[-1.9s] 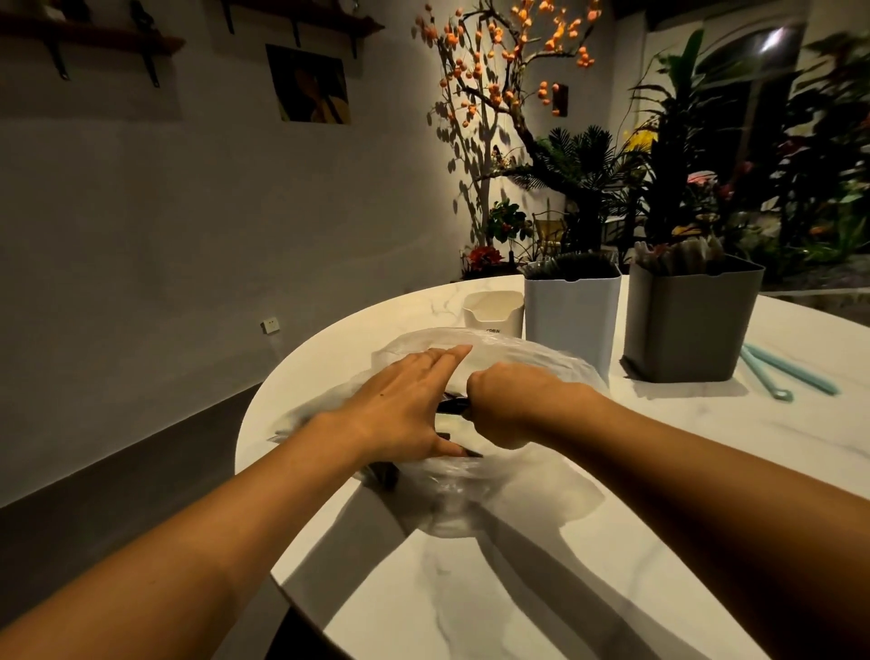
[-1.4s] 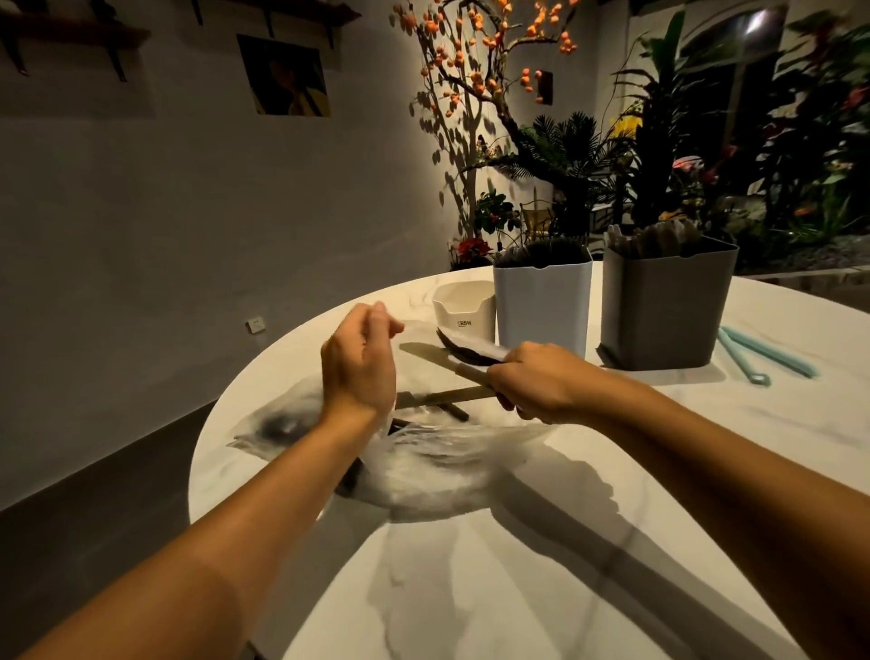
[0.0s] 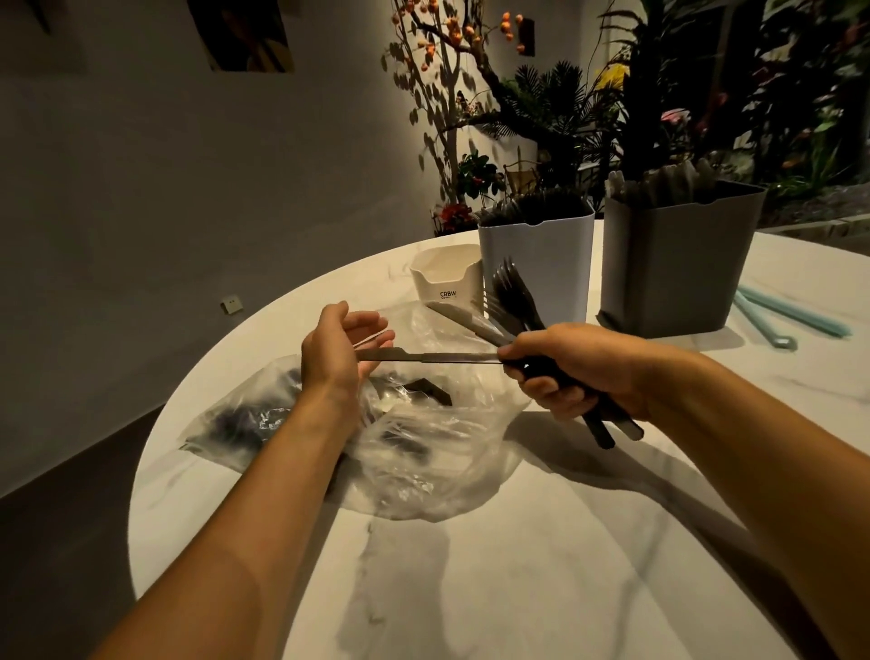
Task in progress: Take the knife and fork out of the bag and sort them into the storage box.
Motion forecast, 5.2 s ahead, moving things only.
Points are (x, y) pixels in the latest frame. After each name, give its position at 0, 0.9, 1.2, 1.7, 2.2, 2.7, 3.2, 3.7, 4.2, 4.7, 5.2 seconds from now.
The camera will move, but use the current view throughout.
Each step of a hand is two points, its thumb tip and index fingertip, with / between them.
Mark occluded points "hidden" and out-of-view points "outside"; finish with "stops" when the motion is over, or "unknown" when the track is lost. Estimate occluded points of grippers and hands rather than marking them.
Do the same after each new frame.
clear plastic bag: (381, 429) (366, 433) (436, 433) stops
bunch of dark plastic cutlery: (544, 357) (503, 320) (515, 295) (494, 324) (469, 345) (481, 341) (471, 337) (508, 241) (591, 109) (633, 86) (607, 160)
smoky plastic knife: hidden hidden hidden hidden hidden (504, 331) (510, 328) (528, 269) (642, 122) (736, 73) hidden
left hand: (341, 310)/(377, 322) (372, 267)/(440, 287) (465, 319)/(508, 339) (489, 342)/(508, 321) (465, 316)/(500, 392) (492, 345)/(513, 366) (482, 339)/(512, 354) (522, 244)/(548, 253) (604, 127)/(639, 122) (641, 102)/(679, 109) (613, 120)/(643, 173)
right hand: (497, 352)/(522, 385) (446, 295)/(478, 338) (500, 253)/(479, 299) (459, 300)/(459, 324) (490, 317)/(471, 320) (494, 318)/(489, 331) (524, 283)/(511, 284) (540, 190)/(527, 179) (661, 42)/(648, 13) outside (634, 82)/(632, 73)

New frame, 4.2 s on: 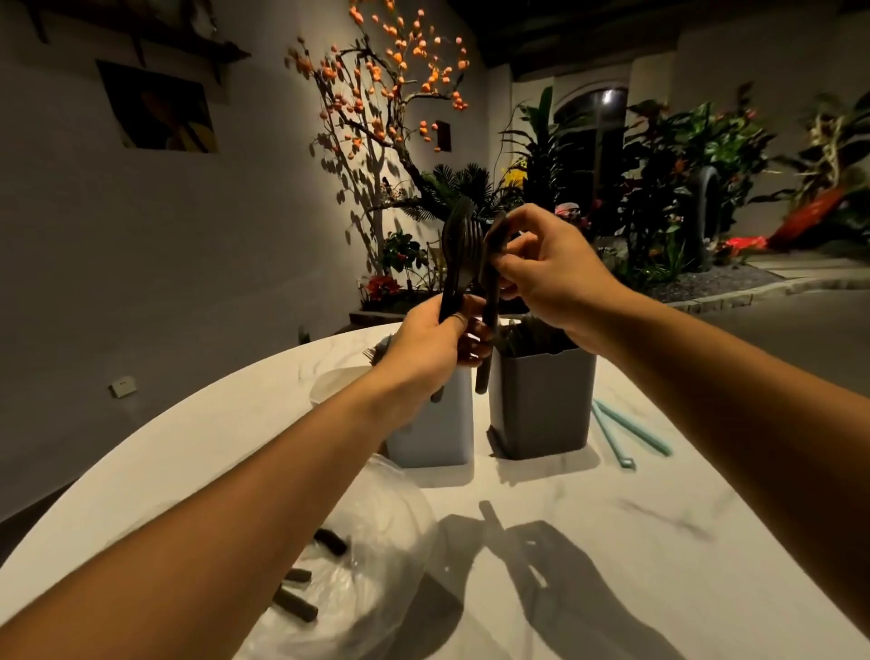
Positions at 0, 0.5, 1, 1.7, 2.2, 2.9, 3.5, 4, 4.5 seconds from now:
clear plastic bag: (333, 558) (333, 558) (333, 558) (333, 558) (333, 558) (333, 558) (333, 558) (333, 558) (318, 542)
bunch of dark plastic cutlery: (453, 293) (488, 269) (471, 327) (435, 319) (413, 263) (412, 306) (392, 349) hidden hidden
smoky plastic knife: (489, 310) (557, 271) hidden hidden hidden hidden hidden hidden hidden
left hand: (464, 306)/(489, 306) (494, 282)/(523, 288) (473, 297)/(498, 343) (458, 320)/(434, 354) (452, 283)/(425, 305) (420, 332)/(427, 328) (399, 359)/(385, 314) (315, 359)/(337, 352) (264, 563)/(264, 583)
right hand: (497, 256)/(485, 236) (573, 213)/(558, 197) (486, 272)/(486, 260) (456, 275)/(451, 240) (392, 239)/(406, 221) (382, 290)/(403, 293) (381, 334)/(380, 329) (379, 344)/(365, 361) (286, 566)/(289, 565)

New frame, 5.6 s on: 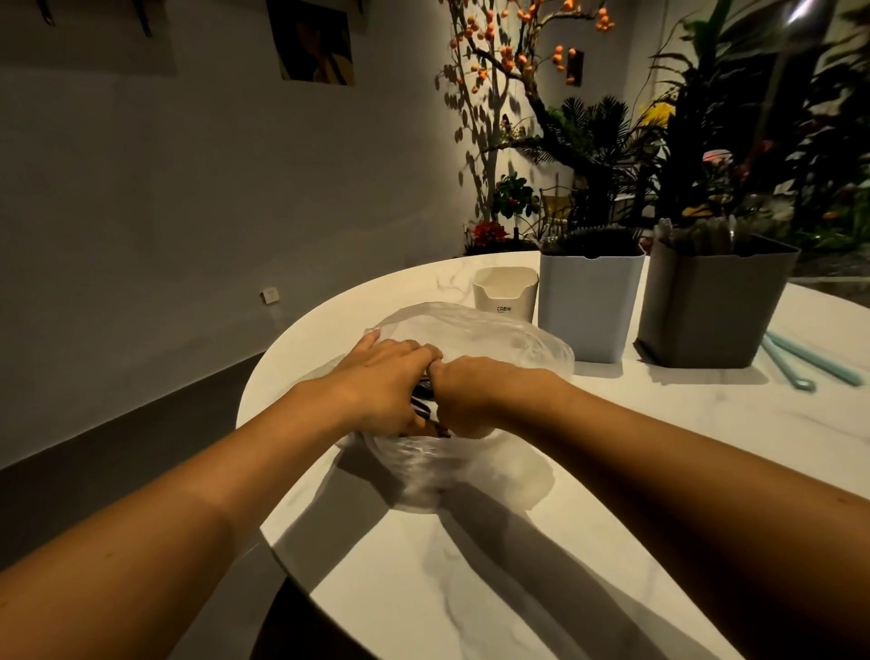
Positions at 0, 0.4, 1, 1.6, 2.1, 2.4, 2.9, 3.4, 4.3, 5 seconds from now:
clear plastic bag: (442, 415) (432, 419) (425, 423) (427, 411) (446, 406) (441, 408) (430, 418) (421, 397) (426, 397) (450, 389)
small bunch of dark plastic cutlery: (424, 391) (441, 392) (425, 407) (447, 380) (481, 392) (516, 379) (544, 340) (505, 352) (519, 337) (488, 305)
smoky plastic knife: hidden hidden hidden hidden hidden hidden hidden hidden (507, 336) (479, 328)
left hand: (438, 421)/(448, 352) (448, 405)/(442, 386) (415, 420)/(444, 372) (432, 406)/(443, 342) (431, 320)/(440, 320) (397, 277)/(428, 321) (439, 349)/(435, 336) (464, 296)/(503, 310) (470, 314)/(521, 344) (495, 319)/(524, 347)
right hand: (439, 412)/(432, 388) (448, 398)/(448, 395) (412, 425)/(429, 381) (472, 395)/(464, 386) (504, 398)/(495, 409) (542, 380)/(533, 412) (565, 345)/(551, 377) (518, 370)/(502, 393) (524, 352)/(506, 378) (537, 326)/(526, 352)

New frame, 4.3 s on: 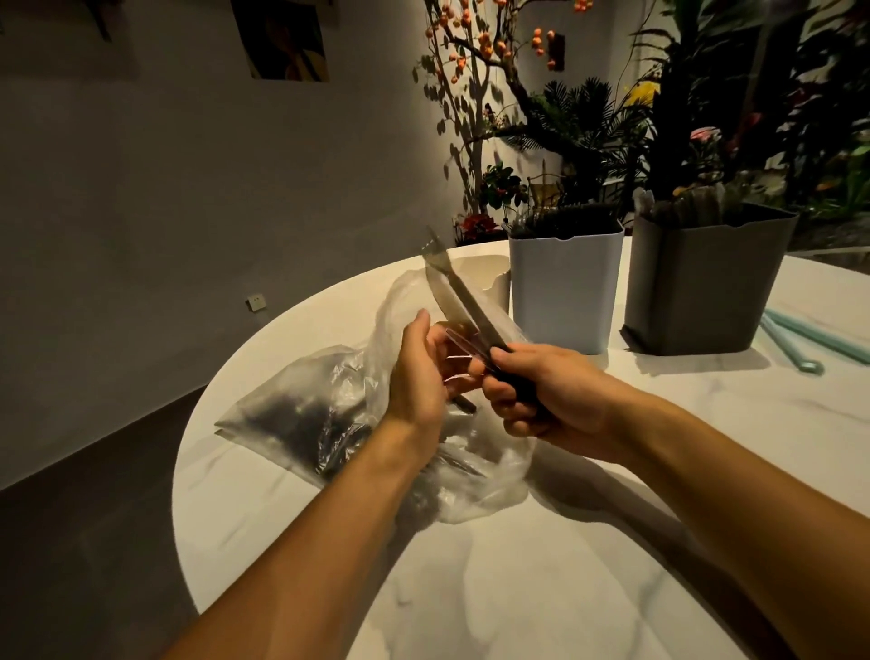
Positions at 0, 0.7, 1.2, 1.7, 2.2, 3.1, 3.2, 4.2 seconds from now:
clear plastic bag: (381, 408) (457, 430) stops
small bunch of dark plastic cutlery: (483, 333) (444, 299) (526, 320) (534, 330) (568, 248) (693, 63) (716, 29) (679, 93)
smoky plastic knife: (469, 333) (436, 326) (478, 344) (519, 362) (569, 314) (713, 134) (728, 110) hidden
left hand: (426, 310)/(488, 341) (455, 315)/(488, 345) (513, 343)/(532, 374) (515, 339)/(536, 367) (541, 269)/(566, 285) (700, 119)/(718, 111) (717, 98)/(736, 89) (620, 126)/(650, 160)
right hand: (490, 351)/(470, 382) (501, 320)/(492, 351) (508, 311)/(492, 325) (523, 311)/(513, 314) (552, 260)/(539, 260) (716, 75)/(713, 55) (731, 54)/(729, 33) (674, 78)/(660, 89)

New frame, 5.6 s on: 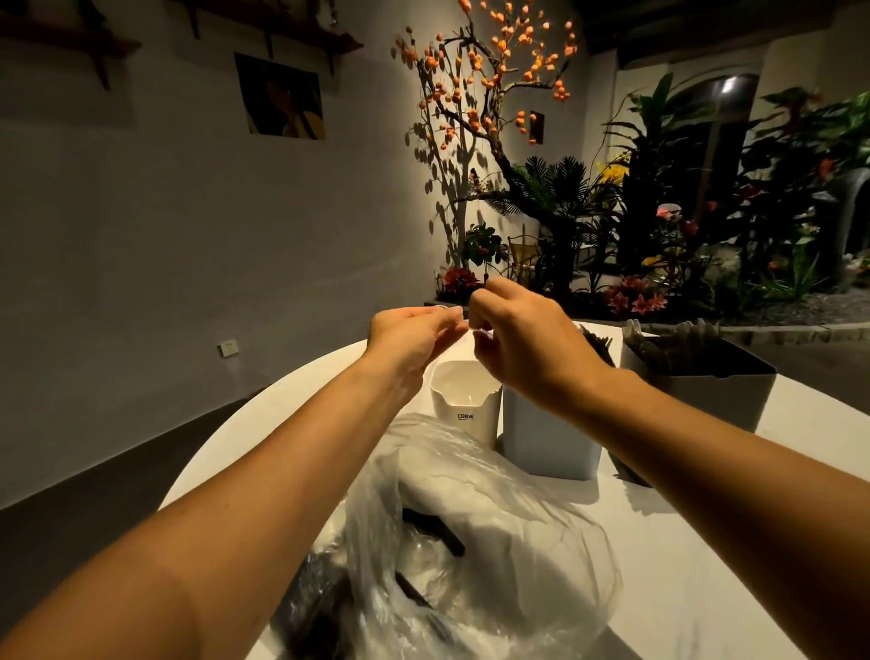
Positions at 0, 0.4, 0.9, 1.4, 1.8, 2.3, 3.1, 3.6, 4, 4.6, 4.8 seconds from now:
clear plastic bag: (435, 551) (435, 551) (435, 551) (435, 551) (435, 551) (407, 519) (365, 536) (384, 536) (420, 517) (438, 556) (413, 556)
bunch of smoky plastic forks and knives: hidden hidden hidden hidden hidden hidden hidden hidden (424, 581) (488, 567) (496, 572)
left hand: (461, 318)/(457, 313) (459, 327)/(443, 281) (395, 361)/(403, 337) (412, 344)/(410, 348) (437, 416)/(439, 456) (359, 570)/(366, 555) outside/(325, 545) outside/(349, 507) outside/(446, 501) (512, 470)/(507, 479) (496, 482)/(505, 494)
right hand: (471, 343)/(474, 331) (452, 327)/(444, 317) (445, 370)/(441, 370) (437, 347)/(444, 355) (447, 433)/(458, 469) (410, 568)/(400, 563) (332, 641)/(322, 570) outside/(308, 562) (432, 635)/(402, 572) (498, 595)/(478, 551) (504, 598)/(481, 547)

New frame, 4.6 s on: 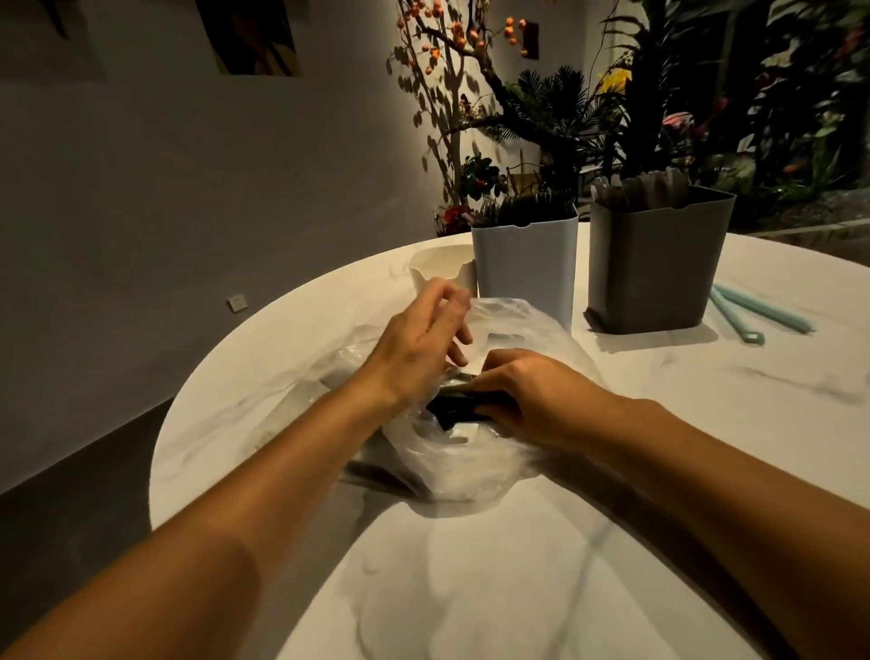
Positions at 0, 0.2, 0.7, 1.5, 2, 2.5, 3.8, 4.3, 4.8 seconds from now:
clear plastic bag: (428, 415) (411, 423) (401, 428) (394, 425) (395, 418) (393, 415) (409, 413) (394, 418) (394, 418)
bunch of smoky plastic forks and knives: (465, 401) (471, 404) (477, 405) (477, 405) (475, 391) (479, 369) (503, 327) (460, 345) (436, 340)
left hand: (468, 292)/(471, 313) (464, 324)/(479, 344) (458, 330)/(448, 332) (506, 454)/(493, 356) (487, 414)/(484, 387) (458, 383)/(451, 385) (389, 303)/(431, 334) (405, 306)/(383, 296) (437, 316)/(471, 325)
right hand: (470, 414)/(454, 387) (476, 415)/(455, 382) (502, 355)/(501, 366) (522, 380)/(504, 360) (492, 403)/(486, 385) (483, 375)/(471, 353) (555, 302)/(548, 296) (512, 345)/(491, 350) (450, 377)/(435, 359)

